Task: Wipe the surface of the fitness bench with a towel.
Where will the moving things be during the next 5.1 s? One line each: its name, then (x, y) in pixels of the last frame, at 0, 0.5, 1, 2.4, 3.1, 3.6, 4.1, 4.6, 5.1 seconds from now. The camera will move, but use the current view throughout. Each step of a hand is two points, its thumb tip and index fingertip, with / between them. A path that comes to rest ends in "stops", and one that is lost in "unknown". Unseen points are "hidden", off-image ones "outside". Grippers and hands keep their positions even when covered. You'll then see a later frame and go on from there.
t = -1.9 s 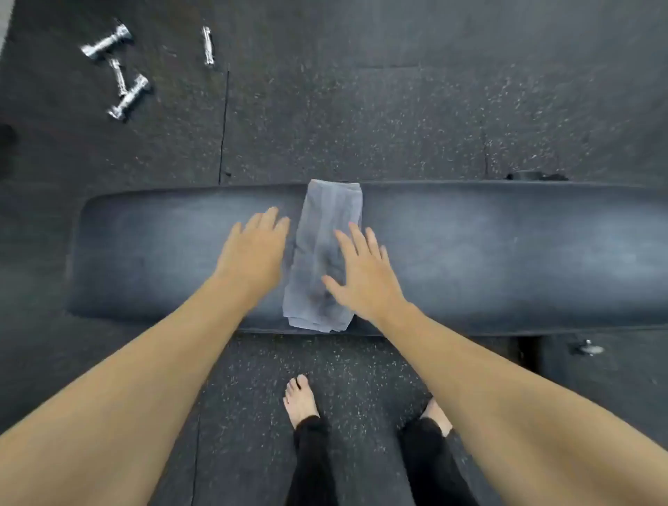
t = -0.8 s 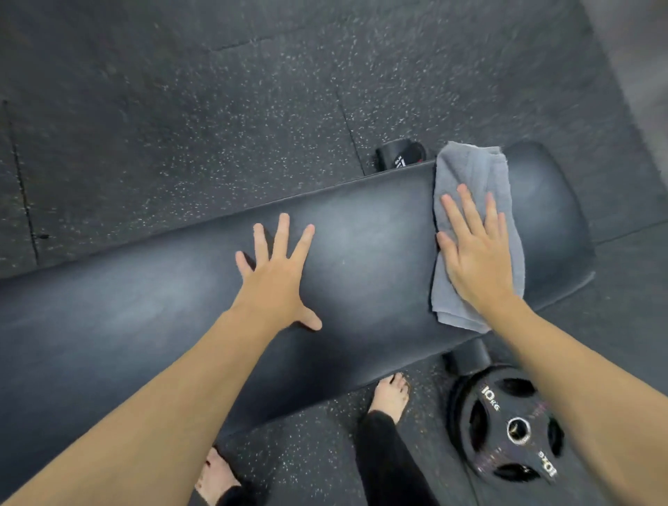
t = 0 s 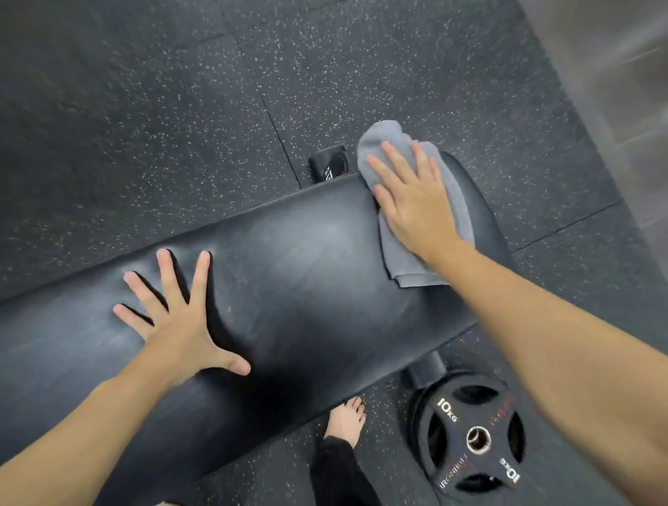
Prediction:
gray towel: (415, 206) (334, 319) (471, 261) (211, 354) (5, 477) (100, 356) outside outside outside
left hand: (258, 379)/(207, 253) (258, 381)/(207, 254) (287, 389)/(245, 260) (175, 394)/(119, 299) outside outside outside outside outside
right hand: (380, 190)/(375, 165) (304, 341)/(292, 303) (442, 264)/(439, 229) (167, 376)/(160, 329) outside (61, 345)/(89, 293) outside outside outside

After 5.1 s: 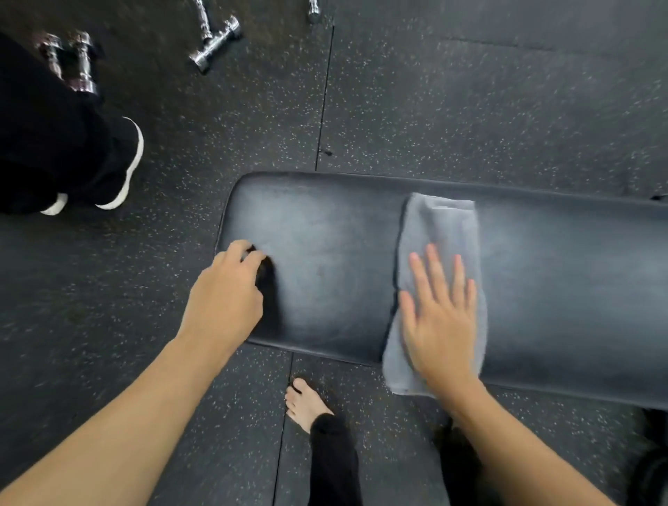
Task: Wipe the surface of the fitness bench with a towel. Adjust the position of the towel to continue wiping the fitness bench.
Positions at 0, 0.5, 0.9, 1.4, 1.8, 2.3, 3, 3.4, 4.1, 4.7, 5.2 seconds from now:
gray towel: (438, 293) (235, 268) (377, 213) (303, 220) (476, 226) (387, 211) (478, 214) (452, 218) (598, 229) outside outside
left hand: (246, 286)/(258, 257) (176, 264)/(192, 236) (228, 267)/(243, 237) (255, 263)/(268, 233) (340, 266)/(333, 219) (373, 283)/(319, 189) (370, 282)/(322, 183) (455, 264)/(397, 186) (601, 270)/(541, 180) outside/(654, 193) outside/(655, 197)
right hand: (406, 295)/(417, 259) (189, 296)/(186, 260) (354, 198)/(358, 174) (263, 215)/(270, 178) (451, 201)/(457, 184) (349, 168)/(350, 176) (436, 166)/(467, 189) (427, 178)/(435, 188) (568, 182)/(565, 195) outside outside

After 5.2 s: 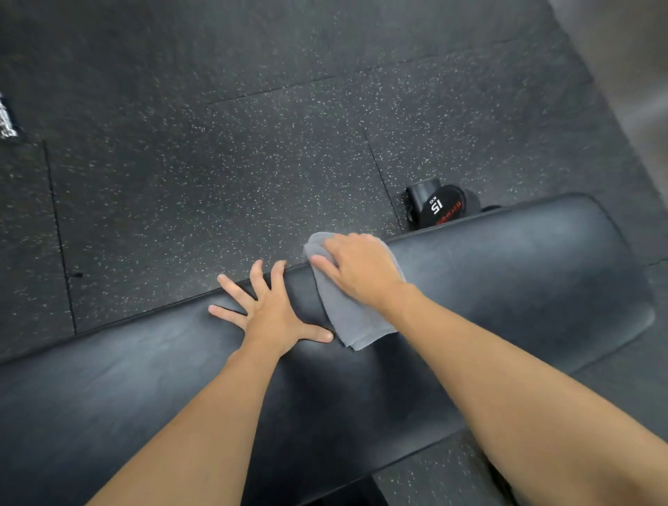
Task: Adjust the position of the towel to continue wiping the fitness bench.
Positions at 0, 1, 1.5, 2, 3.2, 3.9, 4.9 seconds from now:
gray towel: (354, 291) (566, 231) (553, 236) (597, 225) (480, 400) (467, 434) (375, 433)
left hand: (335, 341)/(284, 262) (508, 282)/(450, 211) (512, 280)/(456, 213) (521, 284)/(459, 216) (523, 337)/(524, 286) (414, 418)/(424, 377) outside/(254, 475)
right hand: (315, 256)/(333, 262) (536, 183)/(546, 206) (522, 191)/(540, 205) (596, 180)/(567, 196) (533, 388)/(522, 379) (420, 447)/(458, 415) (368, 475)/(355, 432)

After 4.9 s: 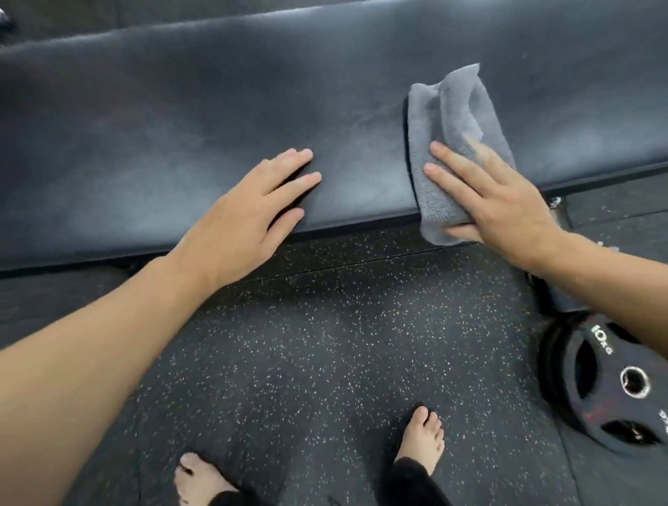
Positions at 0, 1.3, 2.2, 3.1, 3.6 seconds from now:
gray towel: (457, 154) (7, 213) outside outside (7, 89)
left hand: (297, 209)/(313, 174) outside outside outside outside
right hand: (434, 228)/(432, 155) (44, 282)/outside outside outside outside/(4, 73)

